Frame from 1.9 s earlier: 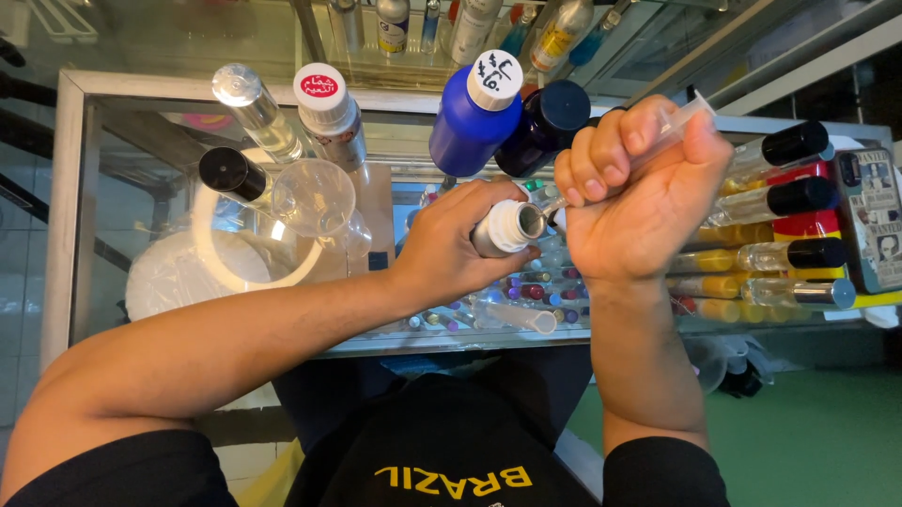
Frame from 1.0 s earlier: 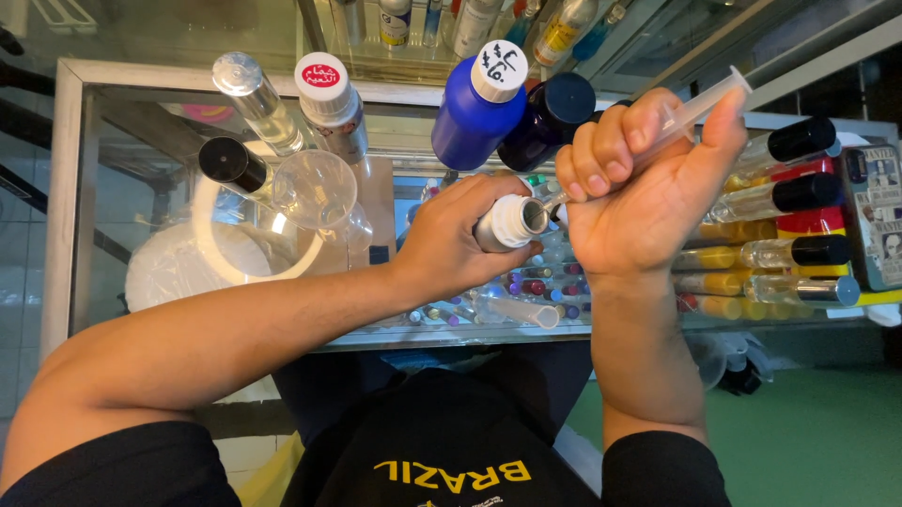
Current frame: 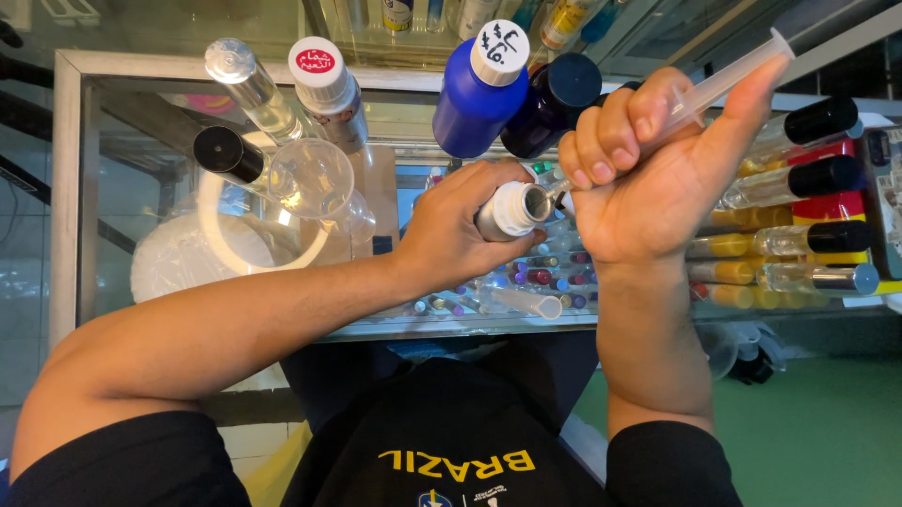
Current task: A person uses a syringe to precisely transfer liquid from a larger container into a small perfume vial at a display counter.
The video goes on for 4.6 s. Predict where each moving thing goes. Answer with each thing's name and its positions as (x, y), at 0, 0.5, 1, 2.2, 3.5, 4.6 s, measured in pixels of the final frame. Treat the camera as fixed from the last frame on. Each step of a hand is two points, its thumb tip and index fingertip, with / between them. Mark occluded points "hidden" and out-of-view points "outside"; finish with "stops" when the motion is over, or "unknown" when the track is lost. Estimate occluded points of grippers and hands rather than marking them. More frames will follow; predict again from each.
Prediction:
clear plastic syringe with needle: (668, 121) (667, 112) (805, 75) (777, 87) (772, 94) (762, 98)
small clear perfume vial: (526, 301) (526, 301) (526, 301) (526, 301) (526, 301) (508, 280)
left hand: (543, 236)/(530, 187) (542, 236)/(528, 185) (535, 238)/(523, 185) (540, 238)/(525, 170) (544, 357)/(537, 285) (532, 289)/(531, 268)
right hand: (776, 85)/(647, 144) (783, 82)/(644, 134) (701, 123)/(733, 65) (742, 121)/(828, 53) (772, 111)/(819, 73) (762, 107)/(795, 85)

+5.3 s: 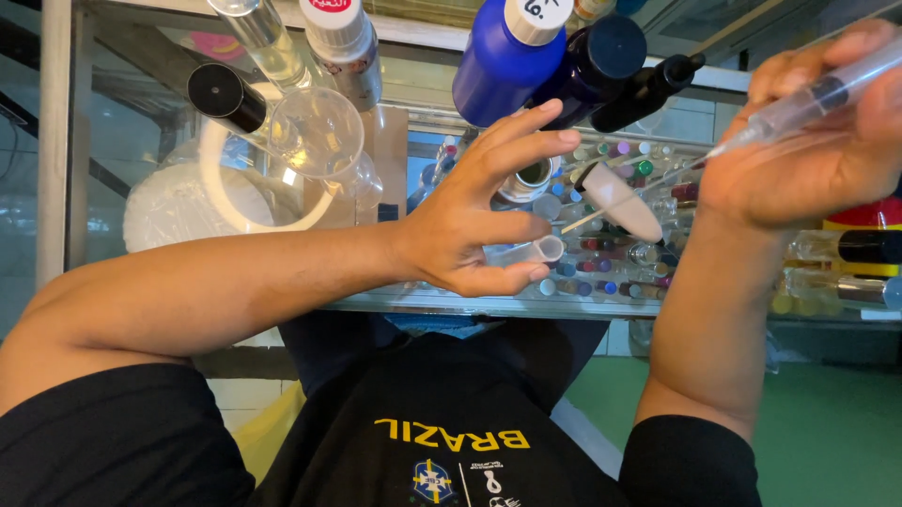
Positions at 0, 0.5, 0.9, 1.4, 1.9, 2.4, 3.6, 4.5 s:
clear plastic syringe with needle: (853, 79) (836, 94) (836, 99) (844, 95) (865, 82) (865, 85) (843, 89) (823, 76)
small clear perfume vial: (523, 253) (527, 249) (527, 246) (530, 244) stops
right hand: (873, 93)/(839, 66) (844, 101)/(814, 78) (851, 101)/(823, 81) (850, 98)/outside (873, 76)/outside (892, 66)/outside (840, 44)/outside (821, 30)/outside

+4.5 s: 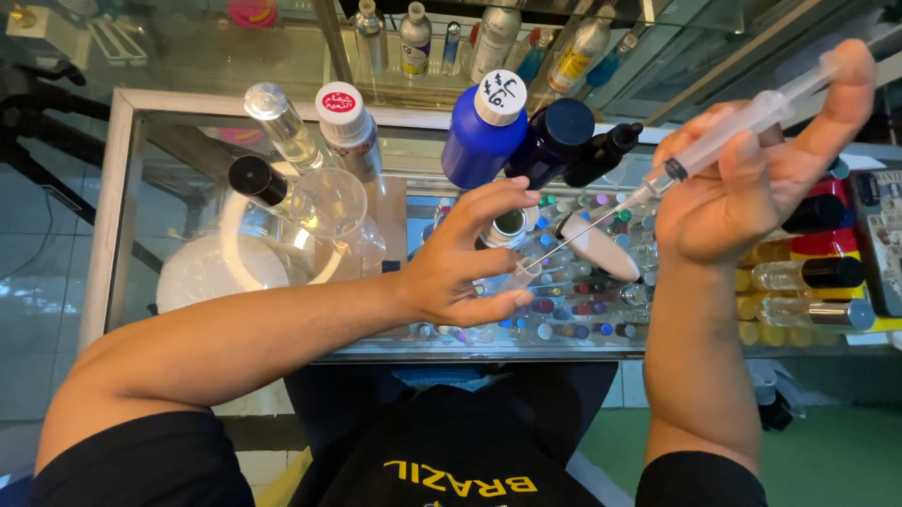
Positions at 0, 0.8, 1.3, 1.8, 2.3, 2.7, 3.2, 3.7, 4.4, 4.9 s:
clear plastic syringe with needle: (730, 134) (771, 185) (757, 173) (736, 160) (725, 162) (722, 161) (718, 164) (713, 166) (761, 172) (748, 164)
small clear perfume vial: (512, 279) (516, 284) (515, 283) (507, 277) (506, 277) (508, 275) (509, 277) (509, 276) (510, 285) (517, 310)
left hand: (528, 295)/(514, 278) (528, 299)/(511, 282) (528, 299)/(511, 282) (520, 289)/(505, 276) (519, 288)/(503, 277) (519, 288)/(502, 275) (519, 288)/(504, 277) (520, 288)/(505, 277) (520, 296)/(508, 278) (527, 322)/(522, 298)
right hand: (718, 102)/(818, 25) (709, 136)/(814, 70) (714, 128)/(810, 64) (713, 132)/(799, 73) (723, 134)/(803, 80) (736, 141)/(808, 91) (747, 148)/(811, 102) (760, 159)/(819, 119) (795, 181)/(774, 157) (785, 173)/(776, 148)

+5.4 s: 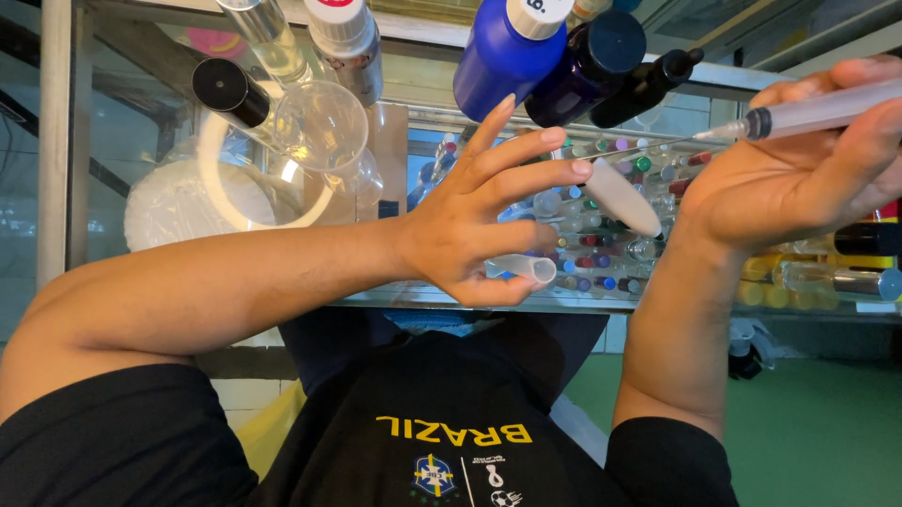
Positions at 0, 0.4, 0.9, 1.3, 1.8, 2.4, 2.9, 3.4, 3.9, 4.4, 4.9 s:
clear plastic syringe with needle: (832, 110) (816, 112) (822, 120) (819, 118) (830, 119) (829, 132) (807, 125) (848, 69) (731, 120) (705, 125) (707, 124)
open aluminium bottle with white neck: (527, 169) (527, 169) (524, 173) (522, 172) (523, 173) (522, 172) (521, 171) (528, 181) (535, 185) stops
left hand: (539, 276)/(546, 248) (499, 278)/(552, 204) (523, 209)/(546, 148) (528, 207)/(546, 143) (529, 210)/(547, 146) (529, 208)/(545, 137) (530, 207)/(533, 144) (550, 208)/(553, 154) (552, 213)/(558, 154) (557, 213)/(566, 147) (558, 211)/(569, 151)
right hand: (891, 119)/(861, 90) (871, 122)/(848, 95) (887, 135)/(862, 99) (884, 131)/(863, 99) (884, 129)/(877, 101) (881, 149)/(901, 119) (838, 146)/outside outside/(863, 53) (837, 88)/(757, 105) (803, 89)/(711, 124) (810, 92)/(713, 125)

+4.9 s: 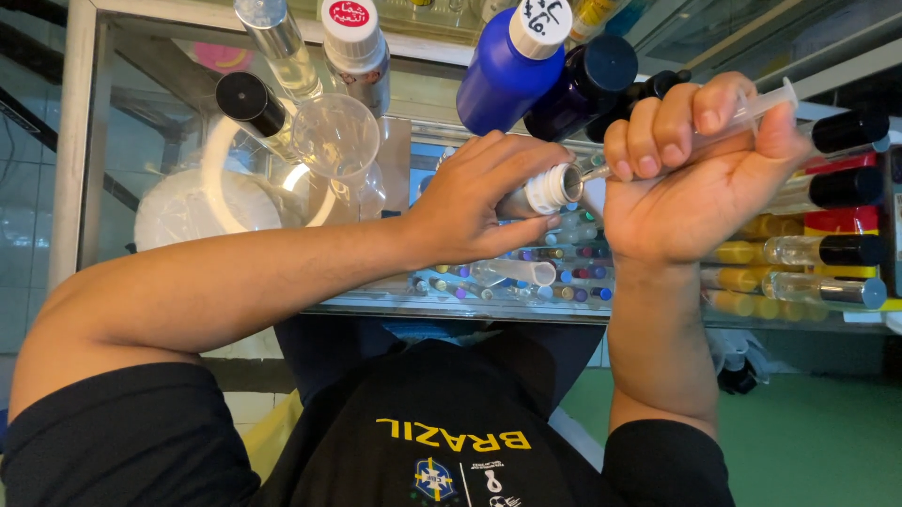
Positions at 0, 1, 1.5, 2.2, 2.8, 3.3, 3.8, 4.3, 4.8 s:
clear plastic syringe with needle: (695, 135) (702, 131) (709, 130) (716, 127) (720, 129) (725, 107) (832, 82) (829, 87) (827, 88)
open aluminium bottle with white neck: (541, 193) (541, 192) (543, 192) (542, 192) (542, 192) (541, 191) (533, 189) (529, 178) (526, 174)
left hand: (557, 217)/(567, 160) (557, 217)/(569, 160) (558, 220)/(570, 160) (560, 218)/(572, 160) (559, 219)/(571, 159) (556, 218)/(567, 160) (549, 216)/(562, 161) (555, 209)/(558, 152) (555, 205)/(554, 137)
right hand: (786, 106)/(700, 136) (812, 111)/(700, 135) (826, 109)/(702, 136) (834, 111)/(699, 145) (839, 115)/(700, 149) (679, 133)/(727, 80) (797, 113)/(850, 42) (809, 111)/(853, 74) (809, 103)/(847, 78)

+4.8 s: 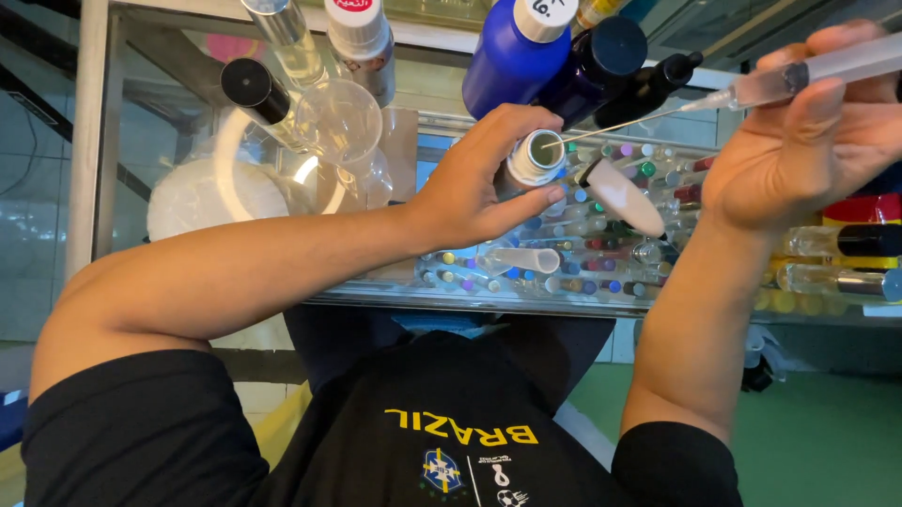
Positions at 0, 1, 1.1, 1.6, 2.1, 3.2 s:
clear plastic syringe with needle: (846, 66) (833, 75) (833, 72) (845, 79) (878, 76) (813, 100)
small clear perfume vial: (523, 258) (523, 258) (523, 258) (523, 258) (523, 258) (527, 235)
left hand: (561, 191)/(560, 123) (524, 181)/(543, 116) (521, 183)/(544, 116) (506, 237)/(545, 172) (512, 265)/(526, 211) (545, 245)/(540, 222)
right hand: (826, 83)/(867, 55) (810, 89)/(900, 45) (821, 88)/outside (871, 94)/outside outside/(899, 62) (823, 108)/(862, 66)

